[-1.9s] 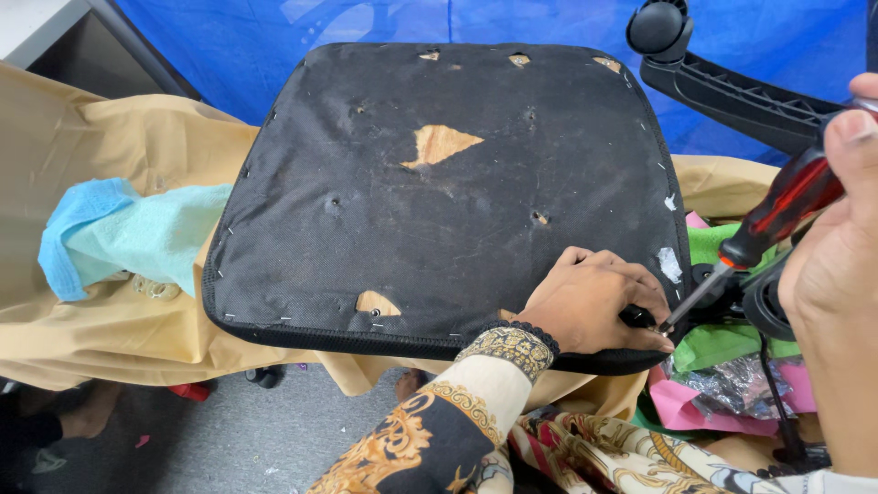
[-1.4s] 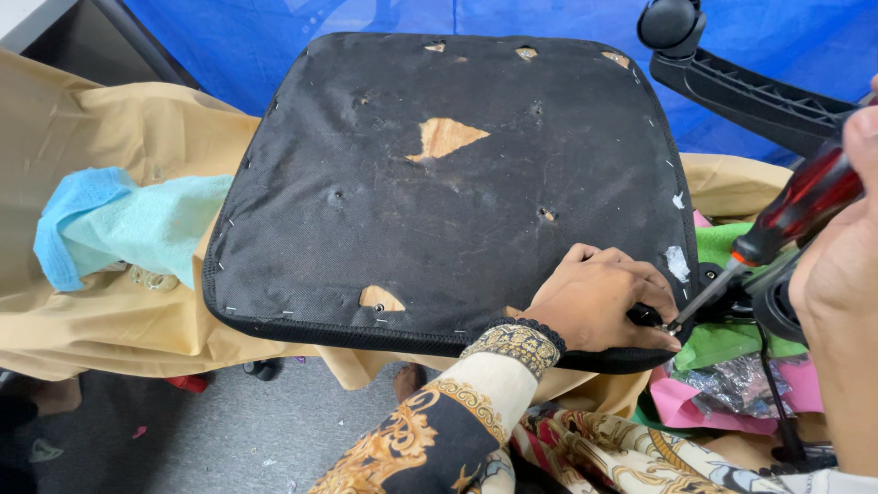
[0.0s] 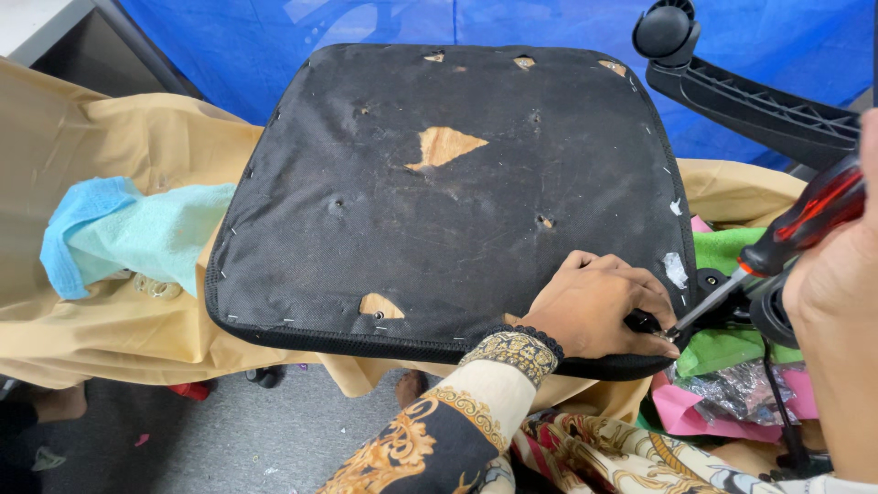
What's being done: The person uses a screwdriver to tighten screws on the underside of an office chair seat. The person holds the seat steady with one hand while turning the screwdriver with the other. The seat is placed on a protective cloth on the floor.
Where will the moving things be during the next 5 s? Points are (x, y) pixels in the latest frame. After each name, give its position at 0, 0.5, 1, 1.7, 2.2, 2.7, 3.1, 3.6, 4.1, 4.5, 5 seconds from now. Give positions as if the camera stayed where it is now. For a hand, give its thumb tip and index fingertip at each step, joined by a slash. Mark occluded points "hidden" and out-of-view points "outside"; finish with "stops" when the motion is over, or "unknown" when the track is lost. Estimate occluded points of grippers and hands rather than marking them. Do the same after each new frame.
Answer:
red and black screwdriver: hidden hidden (781, 235) (776, 231) (781, 232) (771, 228) (771, 229) (775, 233) (779, 231) (764, 229) (767, 227)

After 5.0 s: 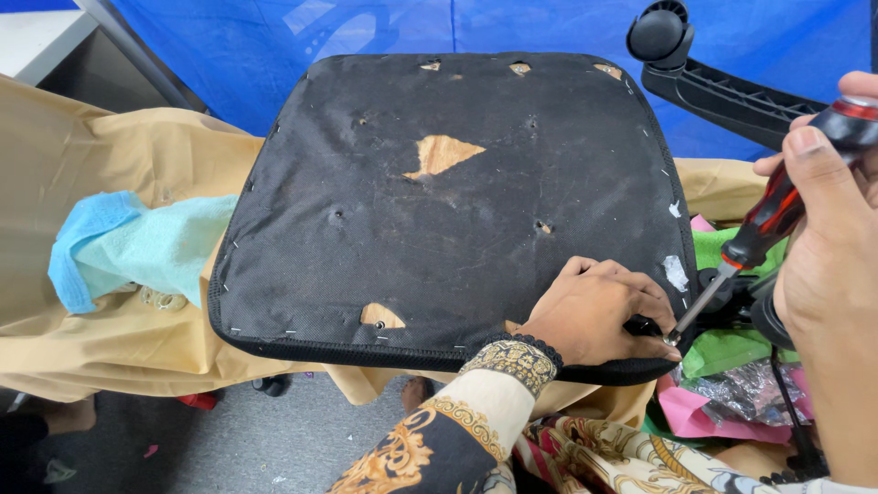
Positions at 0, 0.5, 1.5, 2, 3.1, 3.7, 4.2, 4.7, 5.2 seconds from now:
red and black screwdriver: (764, 226) (764, 225) (753, 224) (741, 221) (745, 212) (756, 228) (750, 221) (766, 217) (783, 224)
right hand: (805, 150)/(843, 109) (827, 158)/(852, 113) (834, 165)/(819, 127) (809, 146)/(807, 111) (786, 130)/(809, 83) (845, 125)/(821, 107) (846, 135)/(841, 108) (832, 126)/(844, 93) outside/(869, 121)

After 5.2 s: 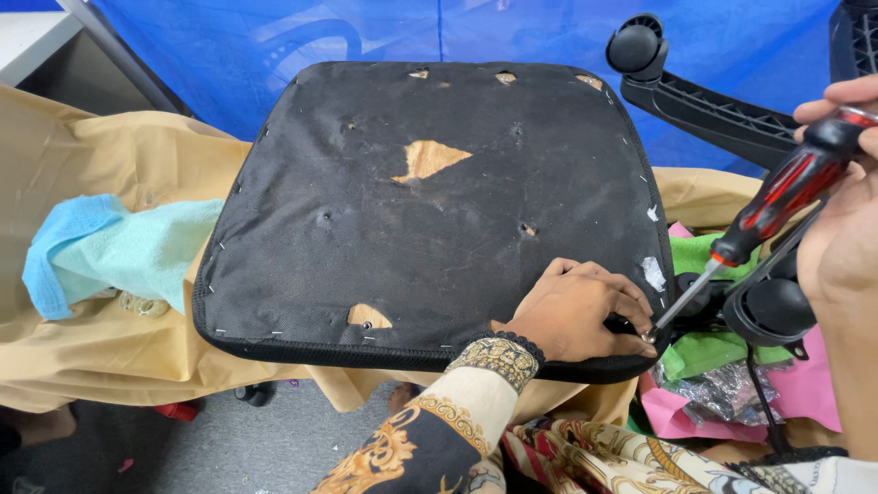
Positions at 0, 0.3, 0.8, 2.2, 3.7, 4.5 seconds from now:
red and black screwdriver: (755, 222) (736, 223) (740, 224) (750, 218) (744, 229) (728, 228)
right hand: (854, 143)/(829, 124) (826, 145)/(808, 131) (839, 122)/(808, 112) (823, 138)/(813, 129) (855, 131)/(813, 124) (788, 122)/(793, 120)

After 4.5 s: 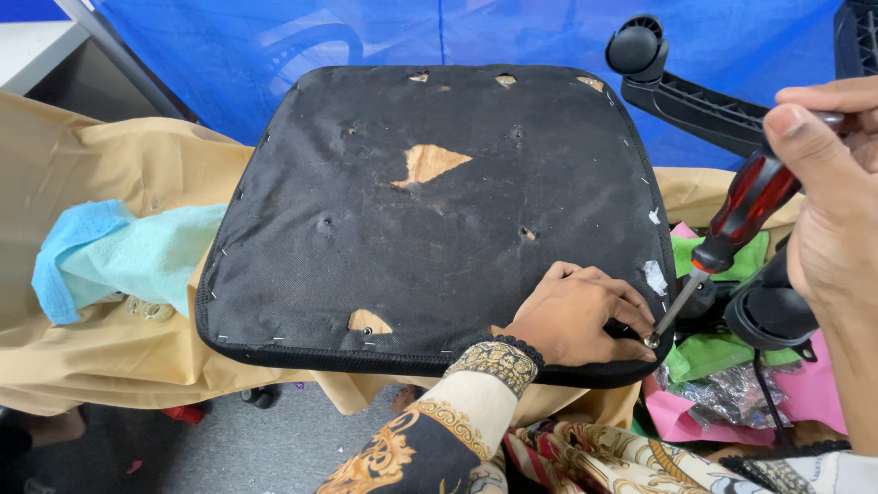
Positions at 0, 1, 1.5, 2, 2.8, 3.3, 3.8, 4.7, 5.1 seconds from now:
red and black screwdriver: (730, 231) (722, 224) (720, 225) (716, 224) (714, 220) (717, 219) (712, 216) (714, 221) (718, 222)
right hand: (791, 124)/(796, 121) (802, 114)/(768, 119) (801, 114)/(768, 113) (786, 116)/(769, 99) (774, 118)/(779, 85) (777, 104)/(765, 83) (768, 116)/(779, 77) (758, 111)/(755, 88) (778, 112)/(756, 86)

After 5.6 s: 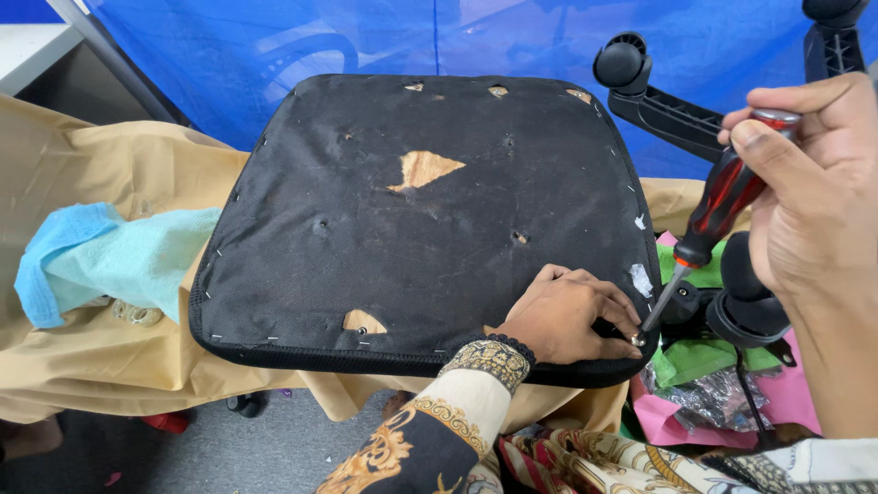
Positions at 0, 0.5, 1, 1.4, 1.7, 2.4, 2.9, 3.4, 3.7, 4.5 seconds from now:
red and black screwdriver: (707, 226) (707, 230) (725, 232) (702, 227) (712, 228) (700, 229) (708, 230) (730, 236) (702, 223) (706, 227)
right hand: (749, 132)/(767, 108) (790, 139)/(754, 119) (742, 137)/(804, 109) (778, 140)/(740, 106) (727, 128)/(781, 102) (740, 131)/(743, 111) (795, 140)/(753, 112) (759, 135)/(815, 114) (786, 125)/(748, 112) (775, 139)/(764, 119)

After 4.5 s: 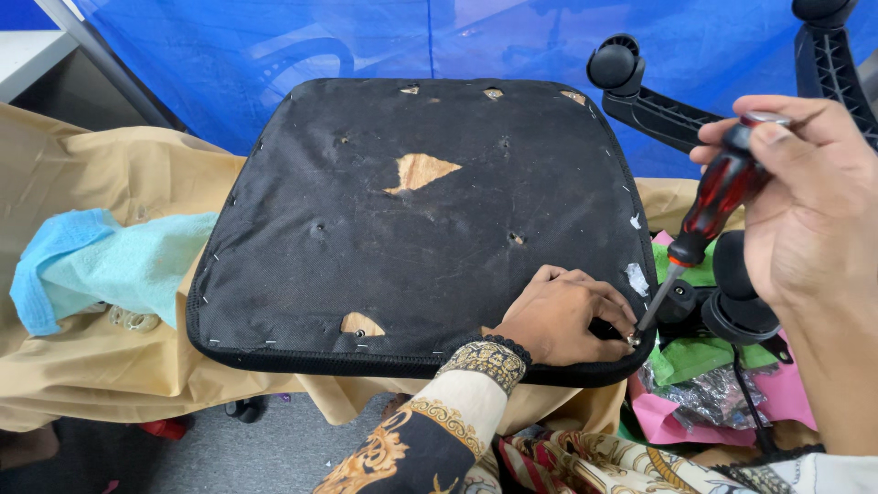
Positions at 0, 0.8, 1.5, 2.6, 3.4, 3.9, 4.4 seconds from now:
red and black screwdriver: (701, 226) (701, 229) (684, 226) (686, 237) (701, 242) (691, 238) (685, 237)
right hand: (767, 139)/(756, 120) (725, 135)/(769, 113) (738, 126)/(721, 111) (743, 145)/(719, 124) (702, 145)/(774, 123) (692, 162)/(759, 133) (737, 147)/(732, 116)

